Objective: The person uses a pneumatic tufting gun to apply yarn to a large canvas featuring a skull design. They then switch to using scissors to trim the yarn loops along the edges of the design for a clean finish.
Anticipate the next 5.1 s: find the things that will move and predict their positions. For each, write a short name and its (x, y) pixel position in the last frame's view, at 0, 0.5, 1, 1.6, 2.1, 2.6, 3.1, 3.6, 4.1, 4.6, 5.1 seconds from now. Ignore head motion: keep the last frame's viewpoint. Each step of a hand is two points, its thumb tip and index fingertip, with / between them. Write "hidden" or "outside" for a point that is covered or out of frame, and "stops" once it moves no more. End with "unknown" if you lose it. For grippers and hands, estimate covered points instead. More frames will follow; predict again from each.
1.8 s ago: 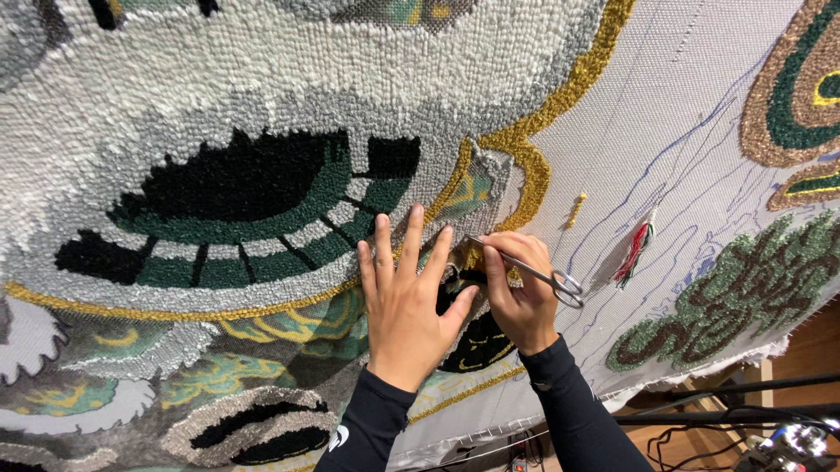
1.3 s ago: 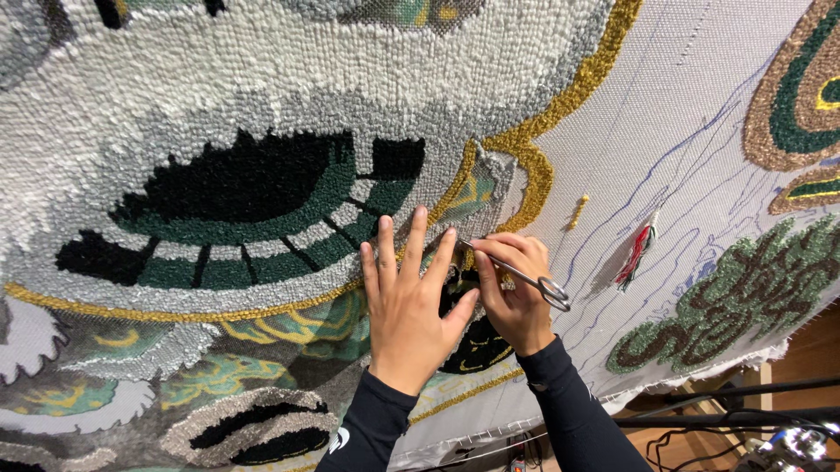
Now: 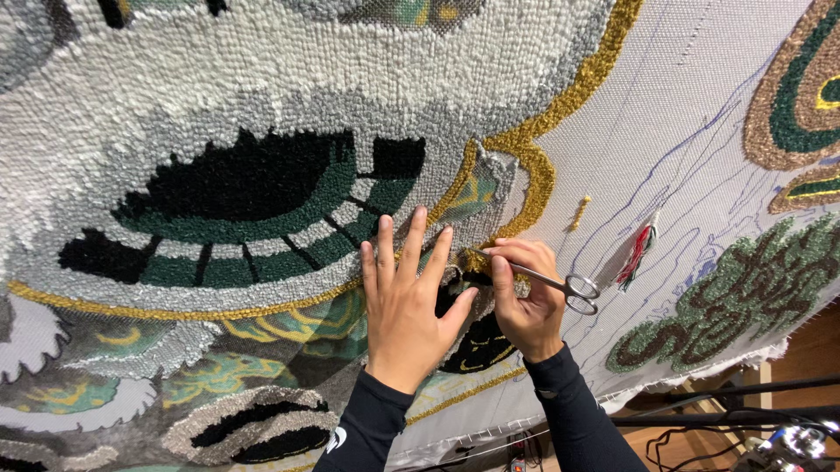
small metal scissors: (538, 277) (526, 271) (534, 276) (534, 277) (530, 277) (534, 281) (529, 279) (533, 280) (514, 275) (516, 278) (504, 275)
right hand: (496, 258)/(496, 251) (486, 255)/(487, 244) (491, 259)/(491, 249) (490, 256)/(490, 246) (487, 259)/(487, 250) (489, 259)/(489, 250) (487, 260)/(485, 250) (487, 260)/(487, 251) (473, 260)/(474, 249) (476, 260)/(474, 251) (465, 257)/(466, 246)

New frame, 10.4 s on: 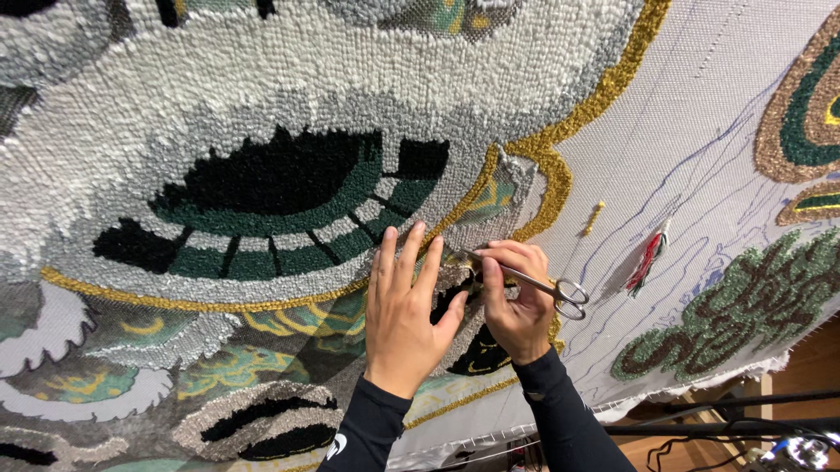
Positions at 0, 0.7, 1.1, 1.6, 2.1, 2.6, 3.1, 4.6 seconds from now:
small metal scissors: (529, 279) (517, 274) (523, 279) (527, 282) (527, 281) (522, 278) (521, 279) (496, 274)
right hand: (485, 260)/(485, 251) (477, 257)/(478, 247) (481, 261)/(481, 254) (483, 260)/(481, 252) (482, 261)/(481, 255) (480, 263)/(479, 253) (480, 261)/(478, 254) (452, 255)/(455, 244)

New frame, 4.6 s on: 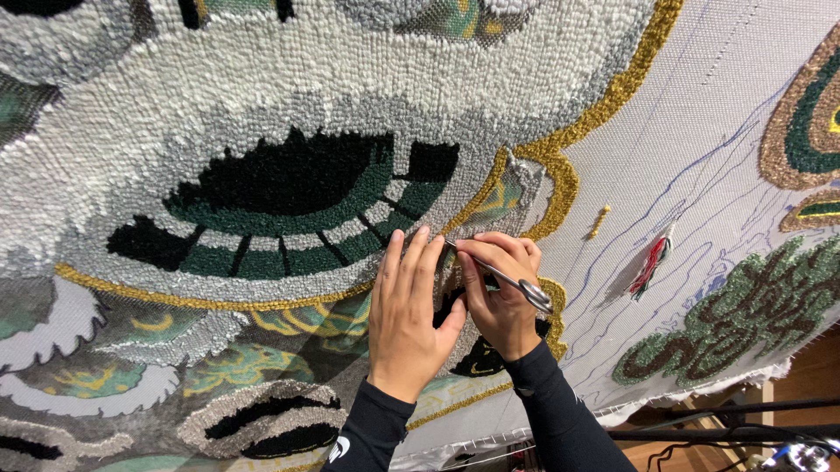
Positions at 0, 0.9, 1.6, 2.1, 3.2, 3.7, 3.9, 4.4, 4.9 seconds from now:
small metal scissors: (503, 275) (509, 267) (512, 265) (503, 261) (504, 262) (505, 258) (494, 263) (509, 263) (508, 260)

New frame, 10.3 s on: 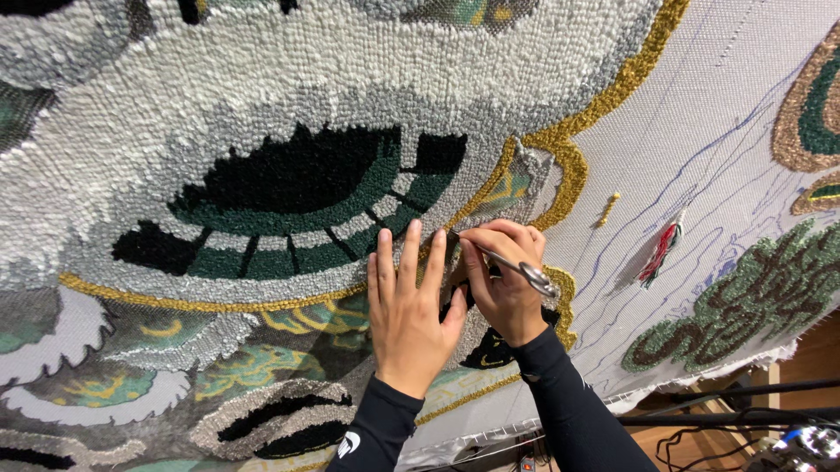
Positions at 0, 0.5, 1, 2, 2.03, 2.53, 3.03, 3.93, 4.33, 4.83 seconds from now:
small metal scissors: (507, 262) (515, 264) (510, 265) (509, 272) (506, 271) (511, 272) (512, 272) (519, 274) stops
left hand: (459, 290)/(441, 231) (456, 289)/(440, 231) (458, 290)/(440, 231) (457, 289)/(441, 233) (457, 290)/(440, 233) (458, 291)/(439, 235) (458, 291)/(440, 235) (458, 282)/(439, 238) (451, 267)/(435, 257) (453, 258)/(438, 253)
right hand: (465, 243)/(467, 236) (473, 247)/(473, 239) (469, 247)/(469, 239) (465, 250)/(466, 241) (465, 250)/(466, 241) (469, 252)/(469, 244) (472, 252)/(471, 245) (476, 256)/(476, 249) stops

